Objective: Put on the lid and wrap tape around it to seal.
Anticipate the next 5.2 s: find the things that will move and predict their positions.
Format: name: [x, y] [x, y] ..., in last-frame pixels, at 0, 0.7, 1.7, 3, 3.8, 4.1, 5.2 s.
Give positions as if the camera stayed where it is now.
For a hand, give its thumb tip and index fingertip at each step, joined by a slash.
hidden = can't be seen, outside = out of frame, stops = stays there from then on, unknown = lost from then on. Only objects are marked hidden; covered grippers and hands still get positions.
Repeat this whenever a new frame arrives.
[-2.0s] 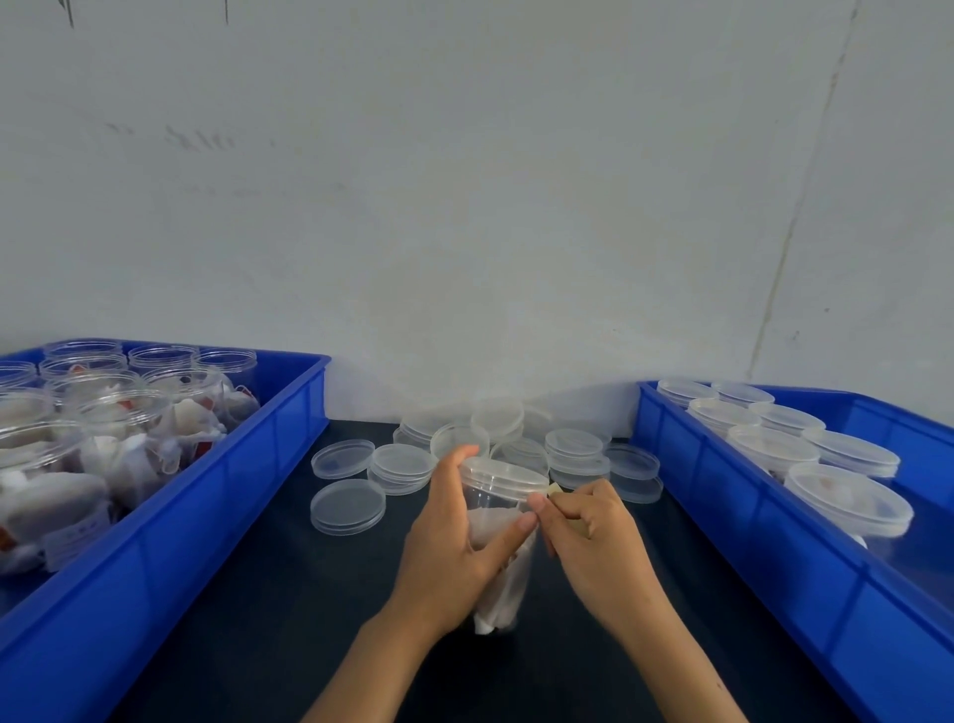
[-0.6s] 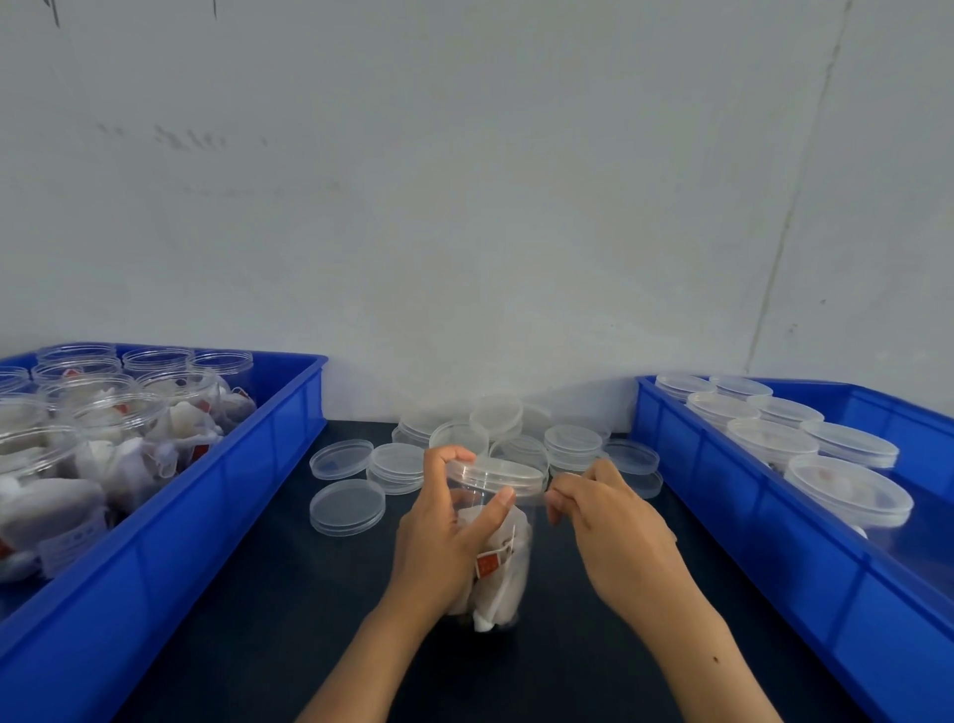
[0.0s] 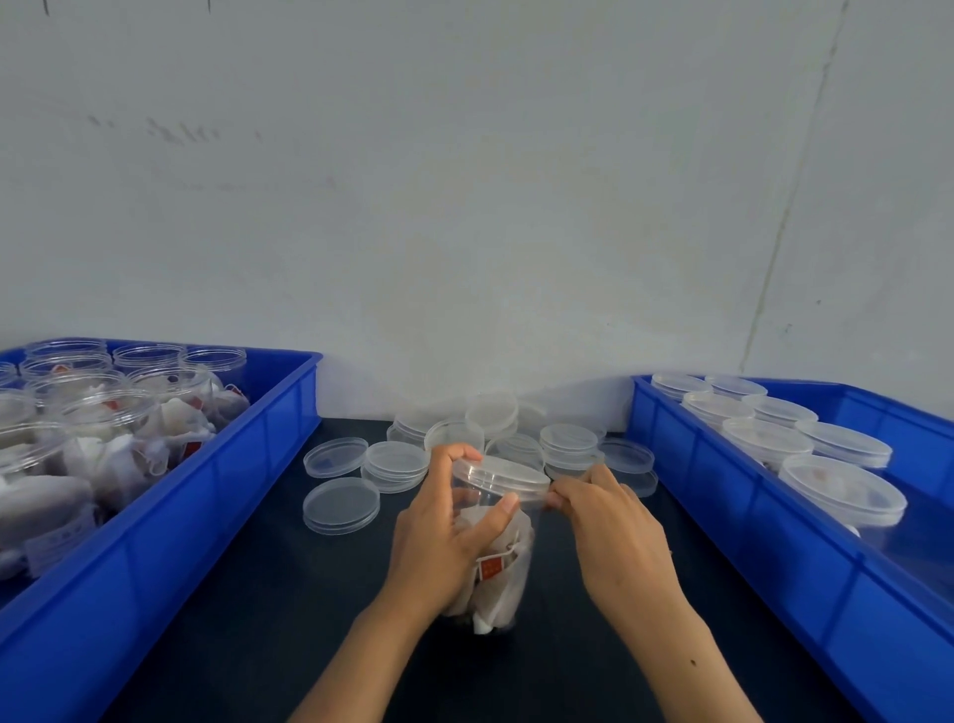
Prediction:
clear lidded plastic cup of white sachets: [493, 543] [488, 532] [470, 535] [469, 523] [462, 528] [465, 537] [457, 519]
roll of clear yellowish tape: hidden [557, 534] [568, 507] [549, 520] stops
left hand: [519, 503]/[486, 459] [515, 487]/[462, 431] [519, 525]/[472, 461] [530, 509]/[455, 442] [505, 517]/[461, 456] [496, 519]/[444, 459] [506, 510]/[450, 452]
right hand: [576, 527]/[542, 495] [540, 487]/[518, 444] [552, 492]/[547, 473] [525, 502]/[510, 451] [532, 497]/[535, 449] [525, 494]/[517, 442] [519, 505]/[532, 474]

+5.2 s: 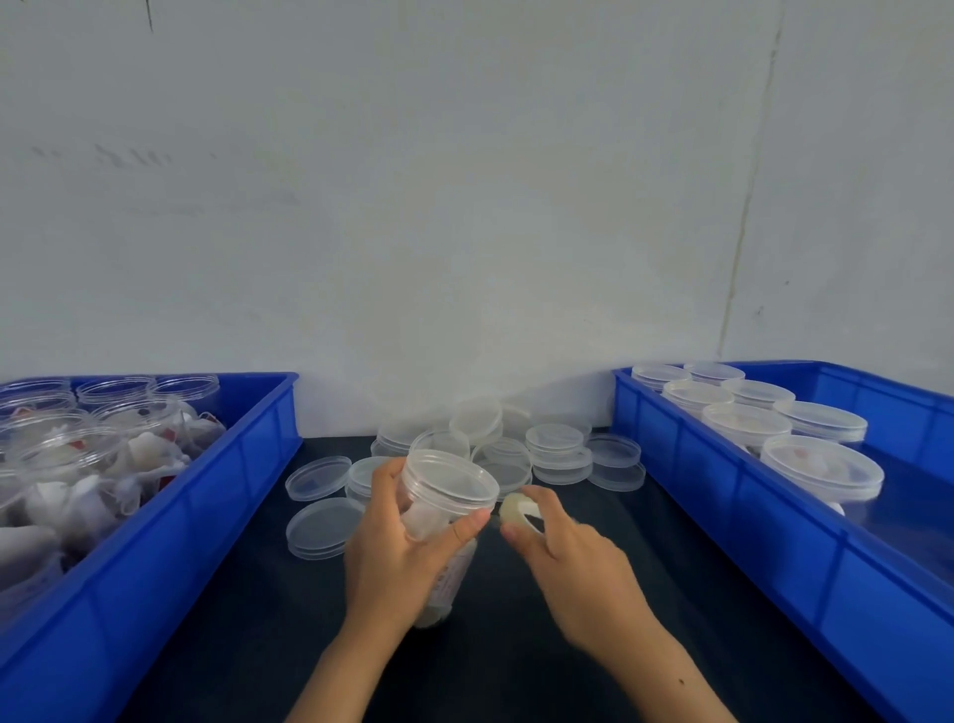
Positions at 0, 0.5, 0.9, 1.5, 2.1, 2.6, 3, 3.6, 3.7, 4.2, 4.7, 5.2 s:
clear lidded plastic cup of white sachets: [440, 534] [451, 549] [453, 536] [441, 546] [447, 550] [459, 538] [446, 547] [439, 547] [435, 547] [444, 549] [455, 555] [457, 552]
roll of clear yellowish tape: [534, 520] [534, 524] [541, 513] [551, 499] [545, 508] [543, 528] [532, 527] [530, 525] [530, 524] [540, 519] [559, 499] [553, 506]
left hand: [489, 519]/[429, 465] [485, 522]/[432, 465] [524, 530]/[431, 451] [491, 519]/[432, 469] [486, 534]/[420, 462] [505, 531]/[445, 467] [498, 528]/[426, 471] [493, 515]/[418, 469] [479, 516]/[412, 468] [487, 531]/[430, 469] [493, 528]/[444, 477] [489, 517]/[437, 470]
right hand: [503, 512]/[515, 479] [511, 506]/[497, 452] [512, 513]/[503, 451] [502, 503]/[522, 529] [509, 501]/[529, 542] [504, 507]/[530, 554] [493, 521]/[516, 557] [495, 523]/[521, 562] [493, 527]/[519, 564] [511, 514]/[535, 543] [516, 503]/[544, 520] [517, 501]/[530, 539]

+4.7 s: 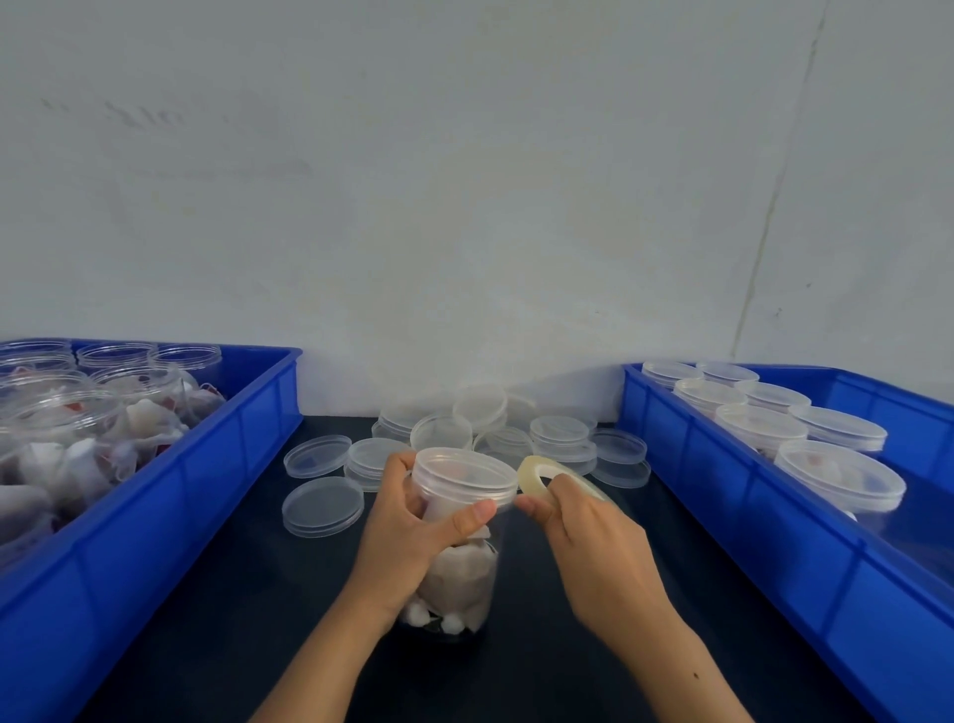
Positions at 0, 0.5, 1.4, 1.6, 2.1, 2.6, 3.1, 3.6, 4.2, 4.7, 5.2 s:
clear lidded plastic cup of white sachets: [455, 541] [457, 539] [456, 534] [457, 537] [462, 533] [447, 539] [453, 552] [458, 537] [440, 538] [433, 539] [428, 538]
roll of clear yellowish tape: [565, 490] [558, 497] [546, 511] [562, 494] [558, 512] [534, 522] [569, 489] [546, 508] [558, 502] [541, 517] [515, 536]
left hand: [497, 517]/[447, 462] [492, 505]/[440, 453] [506, 518]/[445, 455] [500, 522]/[453, 459] [485, 517]/[465, 458] [499, 516]/[436, 454] [486, 535]/[455, 468] [483, 505]/[444, 431] [485, 505]/[444, 459] [459, 513]/[442, 461] [447, 505]/[433, 455]
right hand: [520, 492]/[548, 512] [521, 490]/[532, 531] [519, 495]/[557, 550] [524, 491]/[550, 527] [518, 497]/[537, 535] [494, 523]/[523, 547] [534, 509]/[554, 529] [510, 498]/[539, 542] [524, 533]/[537, 540] [511, 506]/[518, 495] [490, 528]/[466, 471]

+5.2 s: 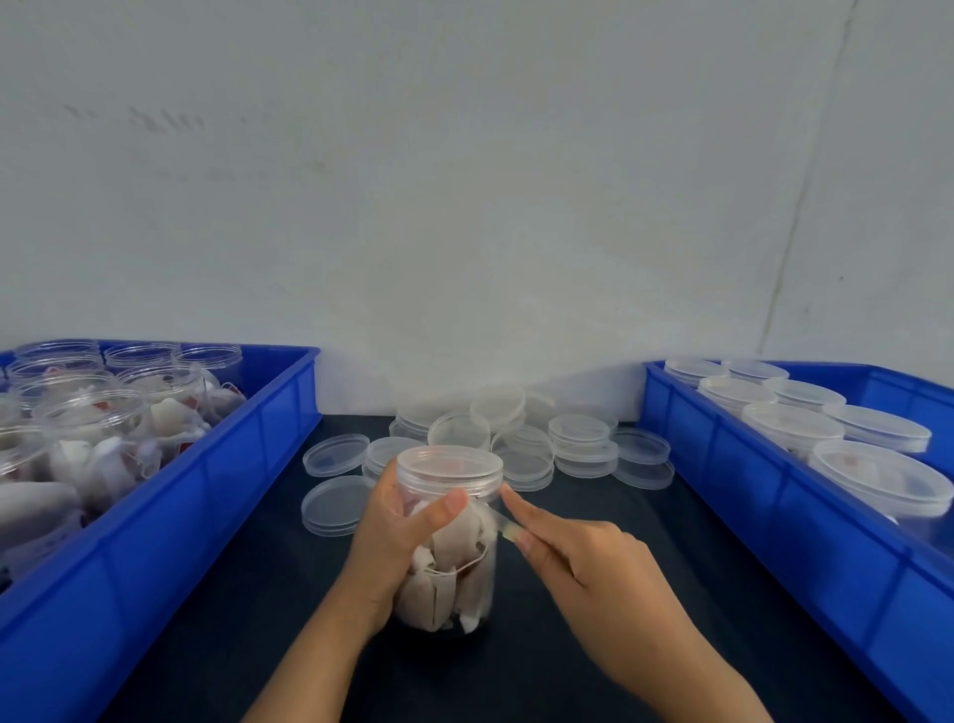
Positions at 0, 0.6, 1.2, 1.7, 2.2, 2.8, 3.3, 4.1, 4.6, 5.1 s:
clear lidded plastic cup of white sachets: [447, 538] [449, 539] [465, 552] [475, 534] [448, 537] [461, 553] [462, 561] [469, 536] [447, 548] [458, 534]
roll of clear yellowish tape: [537, 538] [539, 531] [558, 504] [553, 520] [548, 538] [571, 499] [550, 516] [550, 528] [551, 536] [623, 498]
left hand: [466, 505]/[451, 454] [469, 513]/[457, 458] [494, 546]/[465, 461] [488, 466]/[472, 434] [483, 527]/[451, 449] [474, 539]/[464, 463] [456, 558]/[469, 484] [523, 520]/[463, 442] [453, 540]/[461, 480] [519, 520]/[442, 443]
right hand: [511, 529]/[485, 471] [530, 522]/[493, 496] [536, 493]/[528, 445] [522, 494]/[513, 471] [514, 511]/[529, 537] [525, 495]/[531, 483] [511, 505]/[505, 458] [516, 504]/[510, 512] [515, 513]/[506, 451] [555, 504]/[530, 498]

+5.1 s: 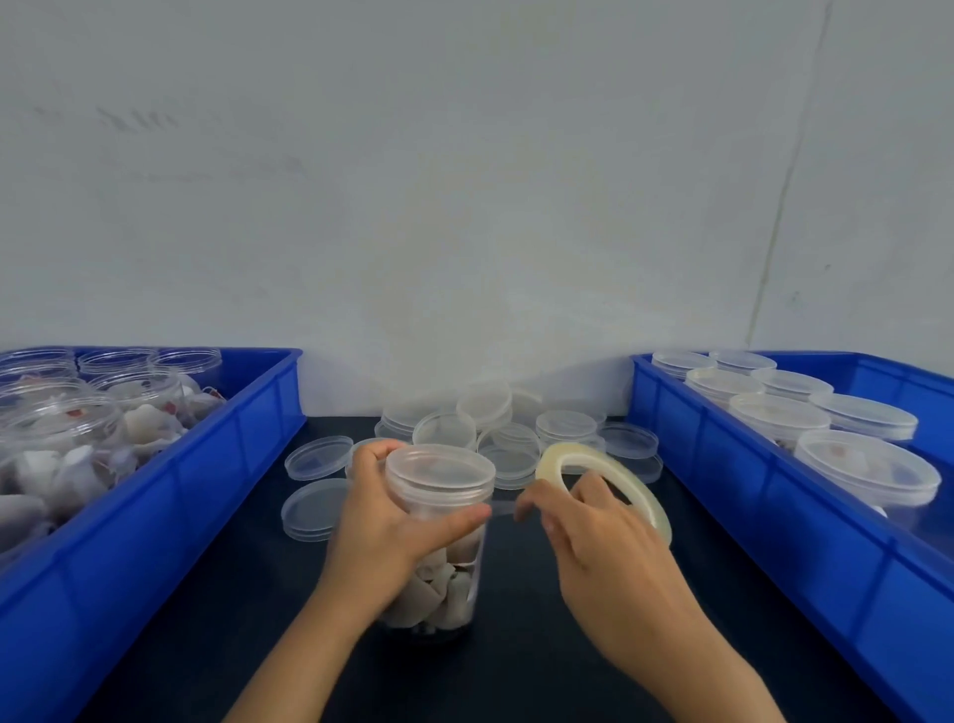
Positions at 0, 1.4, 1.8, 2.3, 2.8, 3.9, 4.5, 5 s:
clear lidded plastic cup of white sachets: [434, 538] [424, 510] [424, 507] [453, 528] [475, 527] [507, 521] [494, 515] [464, 524]
roll of clear yellowish tape: [602, 496] [584, 561] [588, 524] [595, 502] [609, 518] [609, 486] [574, 481] [520, 557]
left hand: [494, 522]/[419, 444] [505, 550]/[416, 430] [506, 547]/[415, 429] [529, 537]/[439, 447] [568, 534]/[465, 449] [577, 568]/[488, 432] [565, 560]/[480, 429] [541, 542]/[451, 431]
right hand: [533, 504]/[507, 499] [538, 568]/[537, 580] [518, 515]/[561, 553] [523, 492]/[550, 512] [555, 483]/[565, 520] [584, 468]/[581, 508] [557, 478]/[559, 499] [515, 504]/[505, 509]

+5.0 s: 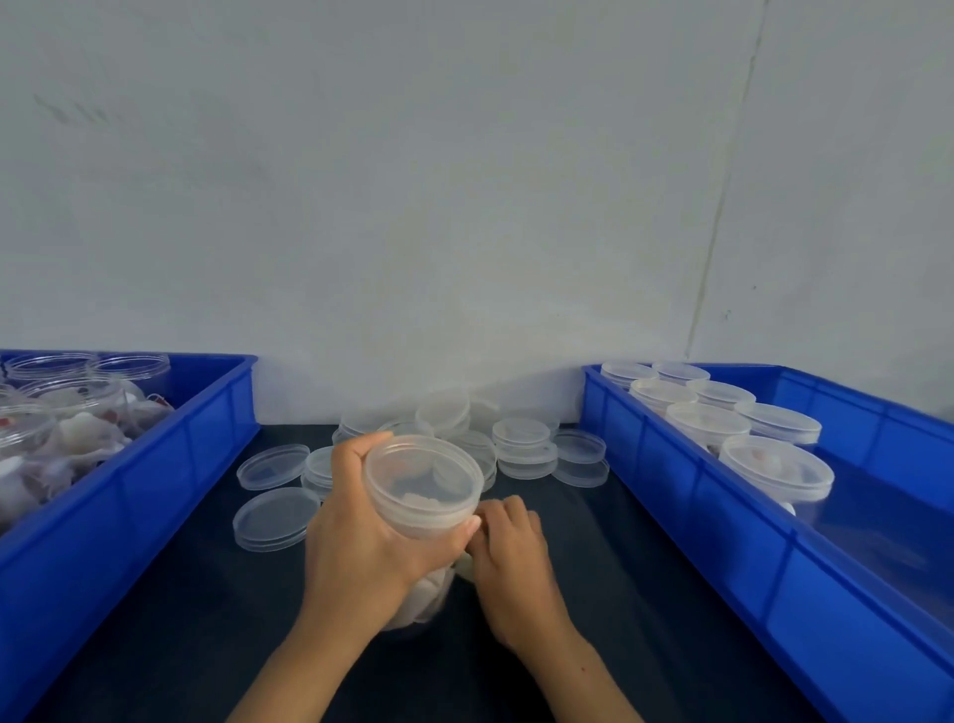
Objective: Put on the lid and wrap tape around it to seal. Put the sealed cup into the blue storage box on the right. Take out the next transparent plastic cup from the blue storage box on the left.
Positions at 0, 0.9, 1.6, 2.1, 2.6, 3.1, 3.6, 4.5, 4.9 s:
clear lidded plastic cup of white sachets: [417, 525] [576, 443] outside [864, 504] [873, 510] [904, 518] hidden hidden hidden
clear open plastic cup of white sachets: outside outside outside outside outside outside outside outside [122, 368]
left hand: [490, 541]/[407, 439] [600, 422]/[511, 352] [903, 427]/[872, 328] [843, 498]/[816, 437] [797, 470]/[789, 433] [538, 467]/[546, 461] [164, 490]/[187, 468] outside [44, 341]/[19, 305]
right hand: [469, 508]/[460, 513] [514, 411]/[563, 320] [871, 378]/outside [823, 482]/[868, 431] [838, 447]/[870, 422] [576, 437]/[574, 403] [251, 520]/[232, 498] outside [99, 348]/[98, 316]

